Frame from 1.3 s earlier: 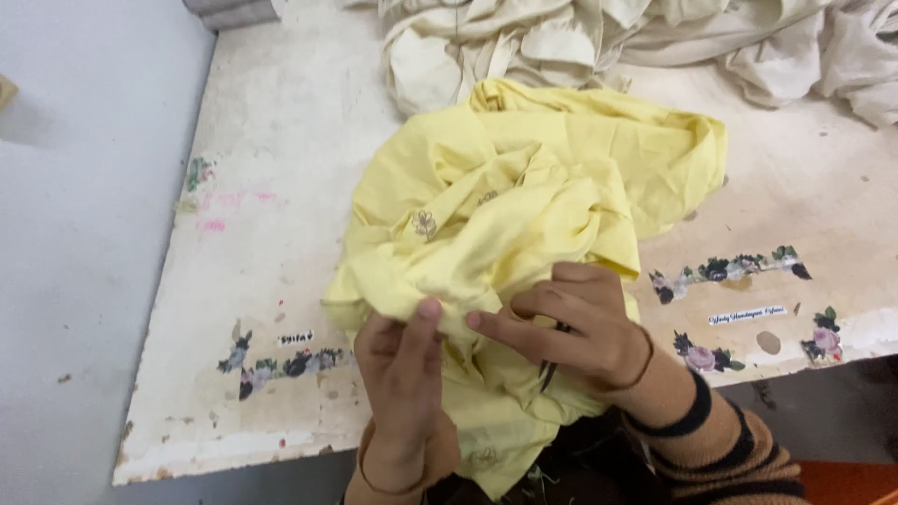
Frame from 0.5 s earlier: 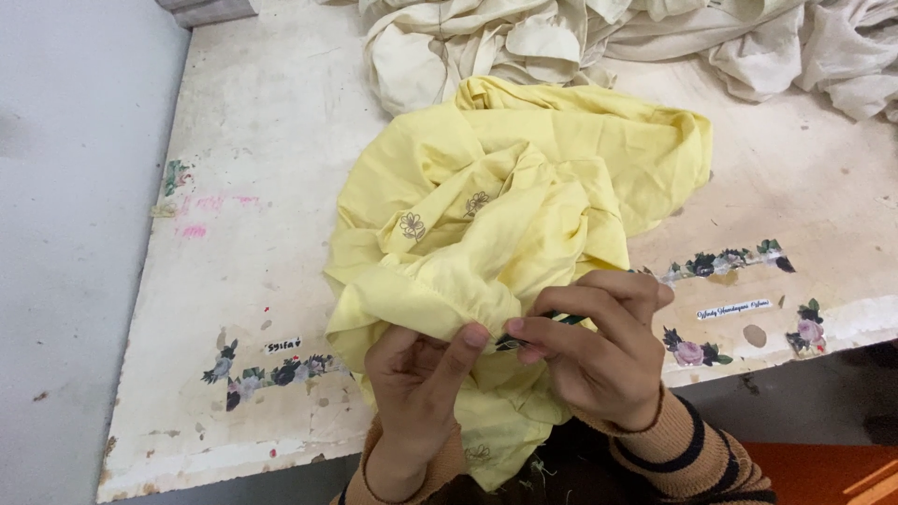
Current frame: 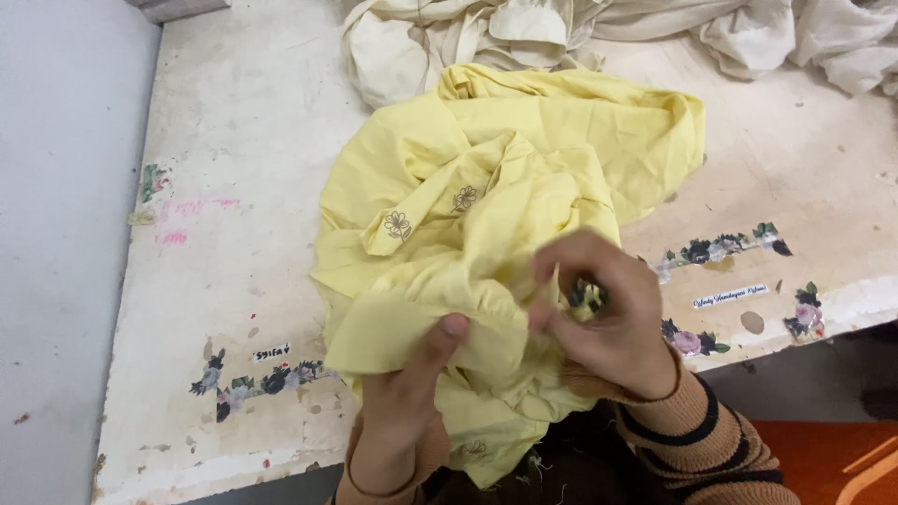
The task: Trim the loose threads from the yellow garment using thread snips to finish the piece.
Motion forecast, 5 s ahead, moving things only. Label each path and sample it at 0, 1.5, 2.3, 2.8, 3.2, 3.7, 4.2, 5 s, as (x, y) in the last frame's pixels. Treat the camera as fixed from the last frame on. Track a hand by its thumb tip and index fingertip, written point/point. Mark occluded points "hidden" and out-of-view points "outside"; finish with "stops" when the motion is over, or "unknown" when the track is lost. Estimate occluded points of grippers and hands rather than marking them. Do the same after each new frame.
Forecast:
yellow garment: (488, 236) (473, 225) (471, 219) (467, 221) (465, 220) (466, 219) (465, 216) (460, 213)
thread snips: (585, 296) (638, 359) (521, 329) (540, 326) (577, 329) hidden hidden (564, 295)
left hand: (457, 317)/(434, 268) (454, 346)/(424, 302) (453, 343)/(427, 309) (455, 346)/(435, 314) (466, 345)/(442, 310) (471, 346)/(437, 313) (454, 342)/(443, 330) (451, 381)/(416, 351)
right hand: (535, 301)/(538, 277) (562, 349)/(567, 339) (549, 301)/(529, 310) (559, 307)/(544, 307) (562, 327)/(552, 307) (487, 355)/(504, 332) (511, 332)/(501, 327) (506, 285)/(503, 286)

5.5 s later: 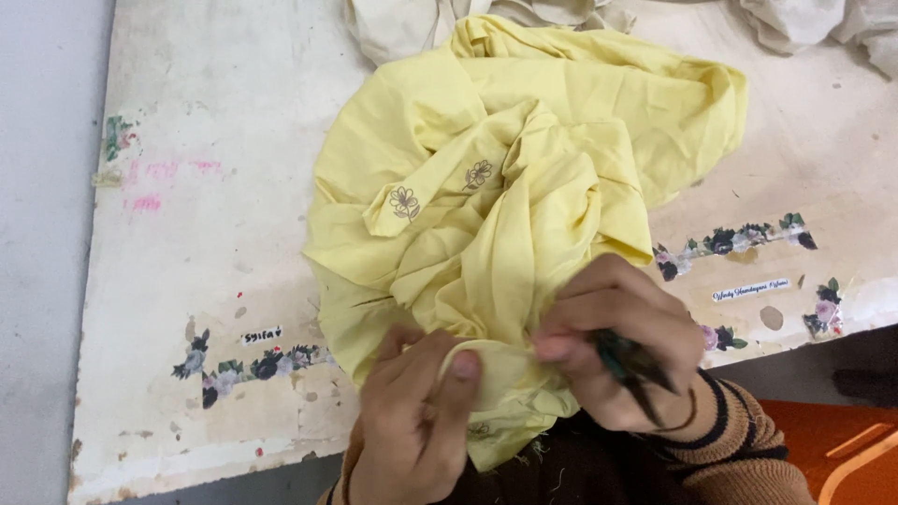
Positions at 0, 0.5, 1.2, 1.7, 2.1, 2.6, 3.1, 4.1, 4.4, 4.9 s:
thread snips: (627, 369) (533, 338) (597, 418) (576, 325) (618, 379) (576, 356) (639, 385) (527, 351) (541, 351) (660, 412)
left hand: (469, 358)/(473, 388) (465, 362)/(475, 375) (471, 357)/(489, 364) (472, 358)/(488, 367) (469, 351)/(473, 379) (503, 377)/(481, 333) (366, 298)/(377, 256) (454, 350)/(308, 289) (456, 355)/(282, 319) (454, 360)/(294, 335)
right hand: (534, 341)/(540, 340) (563, 314)/(533, 316) (629, 435)/(551, 378) (565, 333)/(550, 317) (559, 378)/(569, 341) (541, 360)/(522, 351) (591, 355)/(569, 349) (535, 361)/(536, 332) (551, 353)/(554, 332) (579, 398)/(567, 367)

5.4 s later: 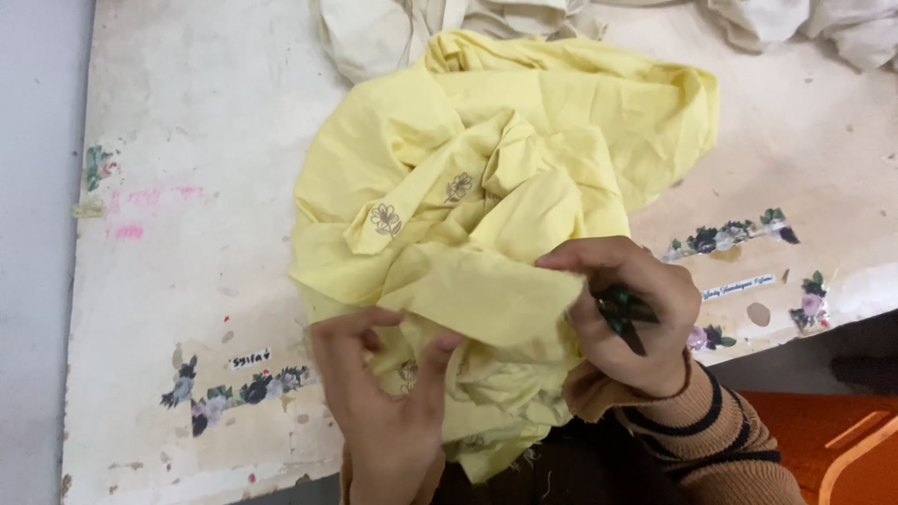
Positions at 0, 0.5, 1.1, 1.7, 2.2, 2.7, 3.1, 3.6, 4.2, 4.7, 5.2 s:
thread snips: (622, 311) (592, 344) (567, 335) (545, 343) (649, 456) (712, 455) (698, 445) (681, 433) (662, 419) (695, 306) (648, 377)
left hand: (460, 337)/(403, 316) (436, 358)/(457, 365) (431, 361)/(434, 376) (433, 369)/(442, 390) (421, 349)/(411, 412) (426, 348)/(408, 413) (434, 360)/(463, 381) (470, 347)/(468, 359) (460, 341)/(458, 349) (450, 321)/(427, 375) (465, 331)/(455, 365)
right hand: (585, 297)/(553, 266) (501, 368)/(507, 335) (573, 340)/(556, 302) (568, 328)/(556, 321) (574, 411)/(583, 405) (608, 397)/(627, 429) (520, 408)/(515, 383) (582, 469)/(569, 443) (551, 425)/(580, 432) (605, 264)/(610, 246) (587, 395)/(547, 401)

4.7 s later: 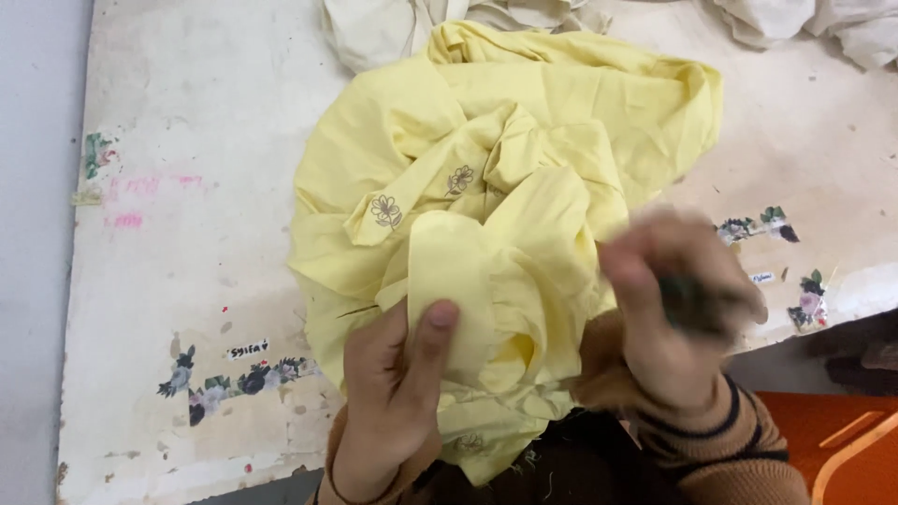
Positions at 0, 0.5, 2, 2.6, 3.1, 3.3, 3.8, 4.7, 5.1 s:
yellow garment: (477, 217) (481, 214) (493, 211) (489, 211) (474, 214) (470, 212) (470, 233) (488, 234) (488, 213)
thread snips: (690, 302) (642, 372) (612, 359) (607, 348) (596, 389) (591, 405) (580, 446) (599, 345) (581, 345)
left hand: (446, 314)/(422, 367) (461, 325)/(451, 358) (479, 363)/(484, 384) (486, 369)/(480, 396) (465, 288)/(446, 223) (439, 291)/(431, 248) (378, 289)/(383, 283) (385, 337)/(366, 308) (387, 384)/(368, 336)
right hand: (602, 259)/(608, 241) (581, 388)/(541, 394) (603, 354)/(559, 363) (608, 345)/(587, 317) (463, 420)/(456, 400) (527, 467)/(508, 406) (512, 428)/(516, 391) (530, 346)/(531, 323) (505, 335)/(506, 319)

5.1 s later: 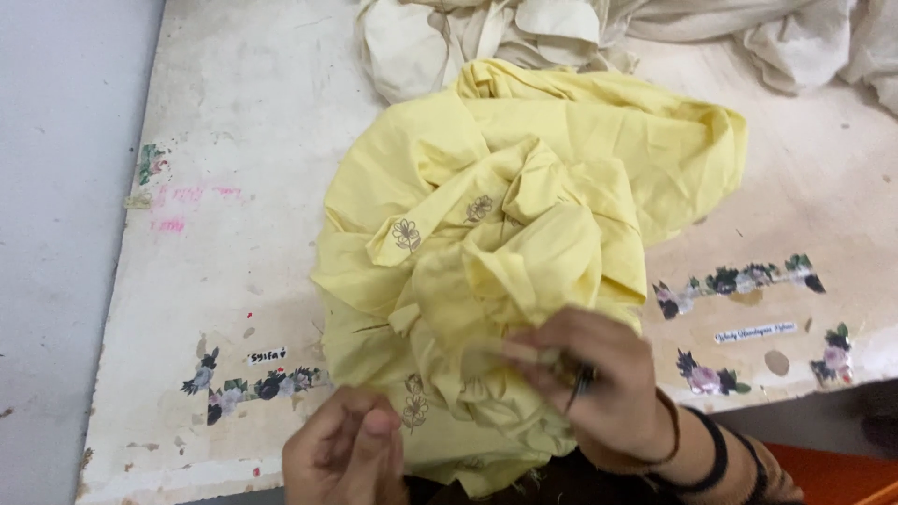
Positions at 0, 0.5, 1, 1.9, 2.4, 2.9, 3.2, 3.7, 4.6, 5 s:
yellow garment: (498, 244) (488, 249) (502, 282) (502, 259) (495, 260) (499, 272) (494, 260) (497, 255) (482, 248) (473, 240)
thread snips: (579, 379) (548, 487) (562, 332) (529, 346) (500, 314) (583, 401) (684, 330) (614, 354) (564, 431) (641, 237)
left hand: (391, 399)/(378, 351) (455, 348)/(428, 308) (460, 367)/(412, 307) (465, 336)/(436, 302) (453, 348)/(438, 346) (466, 390)/(466, 380) (446, 408)/(449, 401) (440, 396)/(449, 400) (465, 394)/(469, 385) (426, 385)/(437, 389)
right hand: (506, 362)/(508, 347) (526, 461)/(484, 424) (477, 344)/(478, 329) (474, 325)/(473, 311) (453, 336)/(456, 345) (497, 366)/(493, 356) (602, 328)/(581, 330) (542, 358)/(540, 365) (522, 414)/(499, 404) (620, 250)/(598, 240)

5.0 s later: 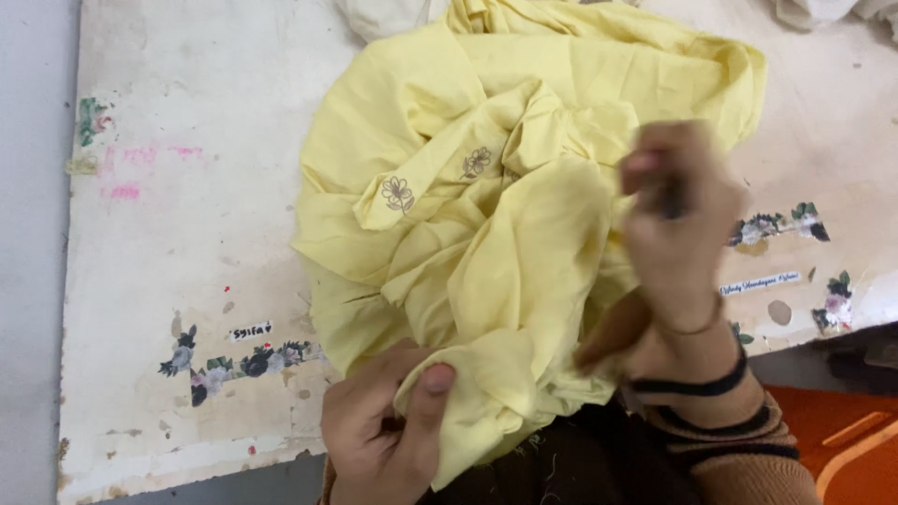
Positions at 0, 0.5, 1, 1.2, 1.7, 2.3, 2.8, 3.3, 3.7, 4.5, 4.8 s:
yellow garment: (491, 201) (493, 199) (486, 205) (482, 201) (502, 208) (498, 209) (501, 212) (500, 210) (511, 210) (514, 197) (508, 185)
thread snips: (671, 194) (594, 353) (688, 188) (537, 465) (623, 318) (619, 311) (649, 347) (574, 466) (570, 395) (565, 364) (576, 336)
left hand: (446, 369)/(455, 371) (458, 358)/(461, 352) (407, 359)/(427, 352) (386, 342)/(408, 340) (460, 340)/(462, 308) (488, 377)/(448, 317) (463, 366)/(457, 345) (406, 358)/(439, 340) (507, 403)/(503, 347) (504, 348)/(504, 341) (497, 320)/(483, 301)
right hand: (645, 209)/(621, 199) (504, 361)/(506, 359) (662, 209)/(647, 185) (484, 453)/(492, 447) (538, 299)/(543, 284) (555, 320)/(576, 310) (581, 320)/(571, 311) (520, 423)/(503, 414) (510, 365)/(538, 330) (539, 328)/(523, 321) (538, 327)/(511, 313)

